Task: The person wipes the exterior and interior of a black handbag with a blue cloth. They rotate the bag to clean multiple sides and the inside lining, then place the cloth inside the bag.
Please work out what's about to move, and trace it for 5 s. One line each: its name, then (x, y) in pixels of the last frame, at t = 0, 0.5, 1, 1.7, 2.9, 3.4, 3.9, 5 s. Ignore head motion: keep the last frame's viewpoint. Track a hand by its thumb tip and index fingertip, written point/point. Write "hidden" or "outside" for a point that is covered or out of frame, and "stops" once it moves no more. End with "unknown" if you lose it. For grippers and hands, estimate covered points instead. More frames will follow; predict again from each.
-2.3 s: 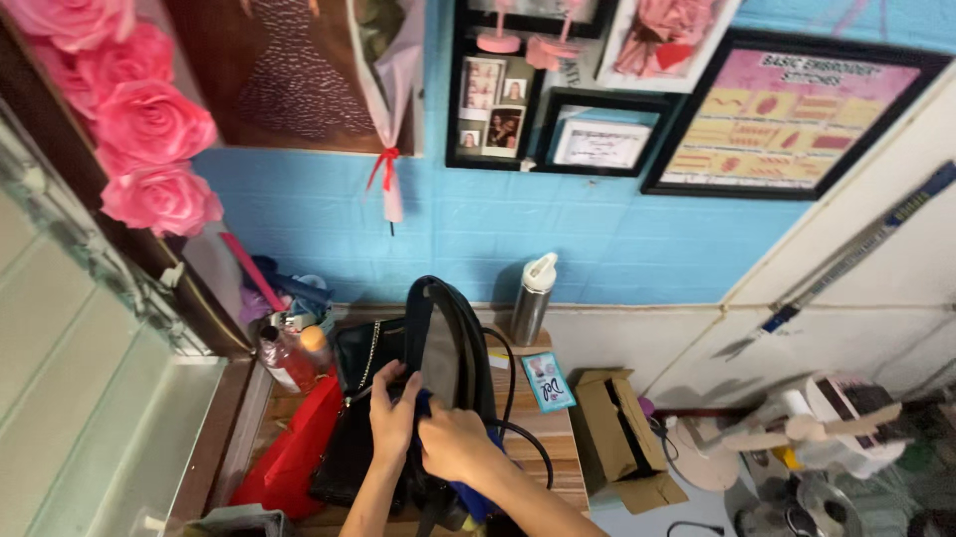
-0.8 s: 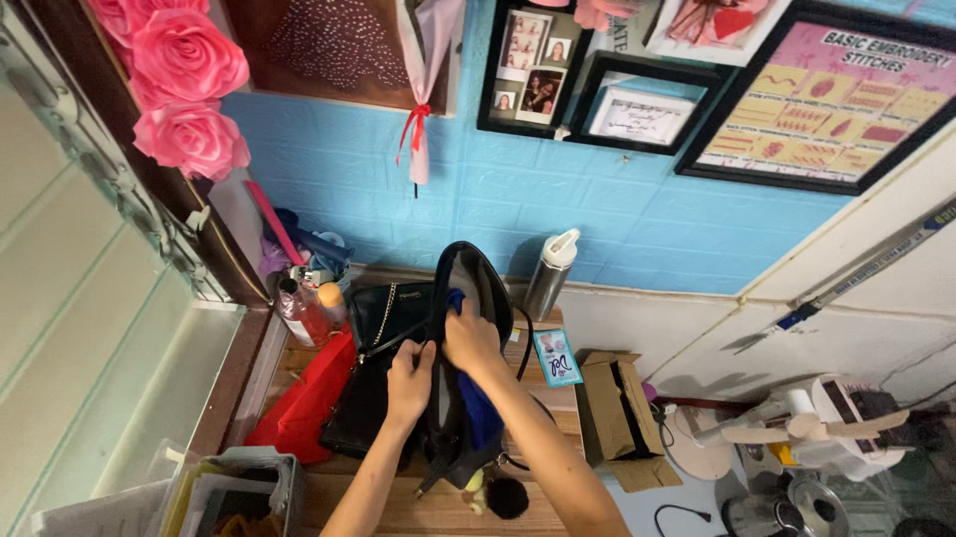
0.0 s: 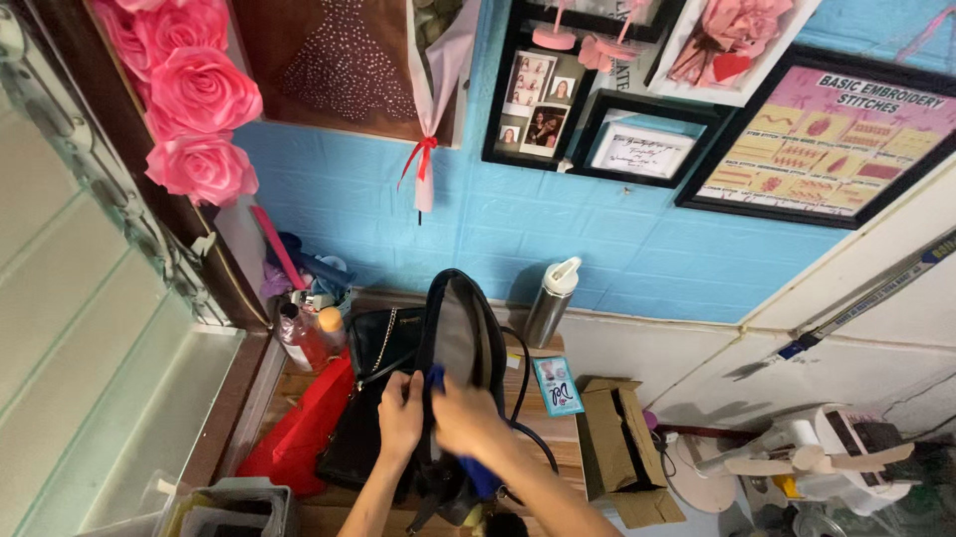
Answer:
black handbag with gray lining: (460, 380) (457, 382) (462, 382) (461, 383) (466, 379) (469, 427) (450, 400) (443, 387)
blue cloth: (472, 459) (480, 398) (476, 463) (501, 447) (532, 405) (544, 335) (513, 295) (416, 360)
left hand: (420, 372)/(416, 387) (420, 374)/(414, 388) (430, 382)/(423, 385) (457, 410)/(465, 398) (494, 432)/(497, 399) (416, 340)/(416, 322) (385, 338)/(393, 353) (363, 359)/(376, 357)
right hand: (448, 421)/(447, 396) (443, 328)/(445, 320) (450, 404)/(448, 387) (510, 408)/(527, 384) (509, 365)/(504, 336) (528, 347)/(522, 322) (486, 308)/(497, 276) (427, 384)/(403, 354)

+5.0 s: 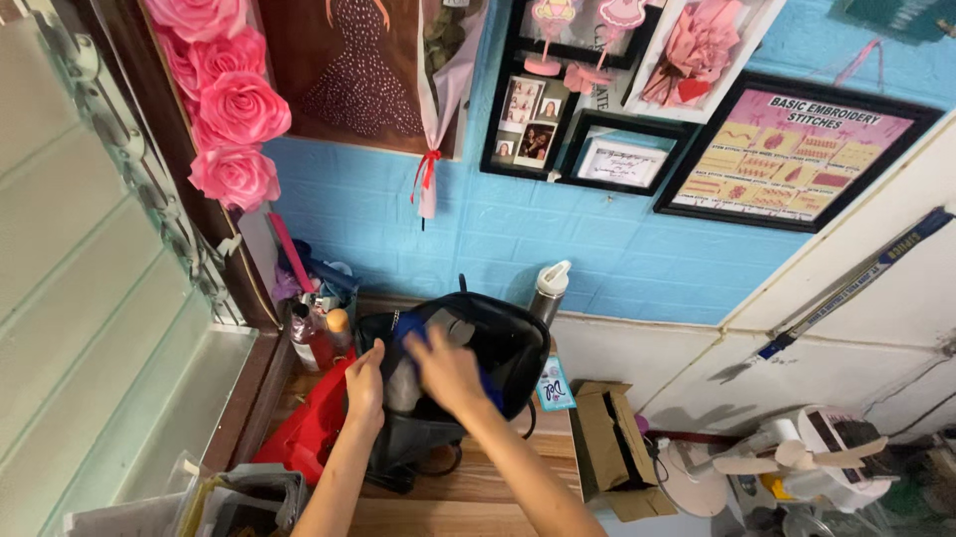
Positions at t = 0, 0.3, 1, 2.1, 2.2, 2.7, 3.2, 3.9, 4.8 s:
black handbag with gray lining: (448, 376) (452, 385) (451, 387) (442, 386) (445, 396) (445, 395) (443, 397) (449, 395) (451, 389)
blue cloth: (426, 346) (443, 340) (483, 357) (513, 339) (492, 357) (455, 384) (478, 359) (449, 341) (479, 362)
left hand: (376, 348)/(387, 347) (378, 357)/(391, 365) (372, 360)/(386, 373) (370, 364)/(387, 372) (370, 365)/(386, 373) (368, 370)/(382, 376) (376, 368)/(393, 378) (380, 369)/(391, 381) (385, 358)/(395, 357)
right hand: (435, 368)/(414, 340) (448, 360)/(430, 332) (506, 348)/(477, 325) (494, 326)/(479, 302) (452, 371)/(437, 360) (402, 387)/(386, 371) (484, 353)/(478, 320) (458, 372)/(453, 339) (475, 349)/(471, 310)

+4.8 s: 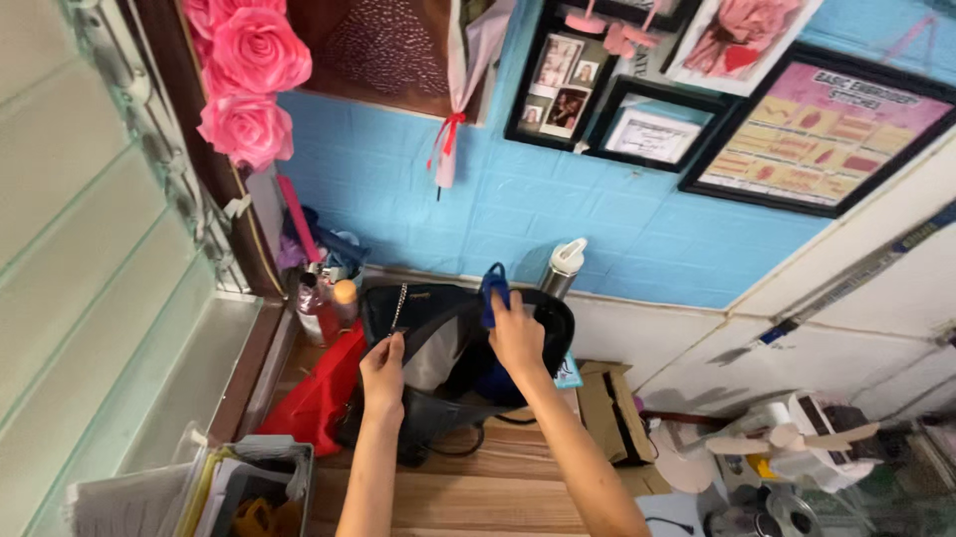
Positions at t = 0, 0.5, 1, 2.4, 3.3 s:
black handbag with gray lining: (466, 370) (477, 371) (476, 367) (447, 368) (452, 360)
blue cloth: (497, 343) (501, 357) (451, 332) (540, 360) (546, 346)
left hand: (398, 338)/(408, 337) (398, 337)/(406, 338) (388, 337)/(396, 339) (553, 316)/(554, 300) (521, 310)/(518, 278)
right hand: (493, 329)/(491, 289) (504, 337)/(510, 309) (472, 365)/(457, 331) (559, 325)/(565, 284) (570, 296)/(582, 275)

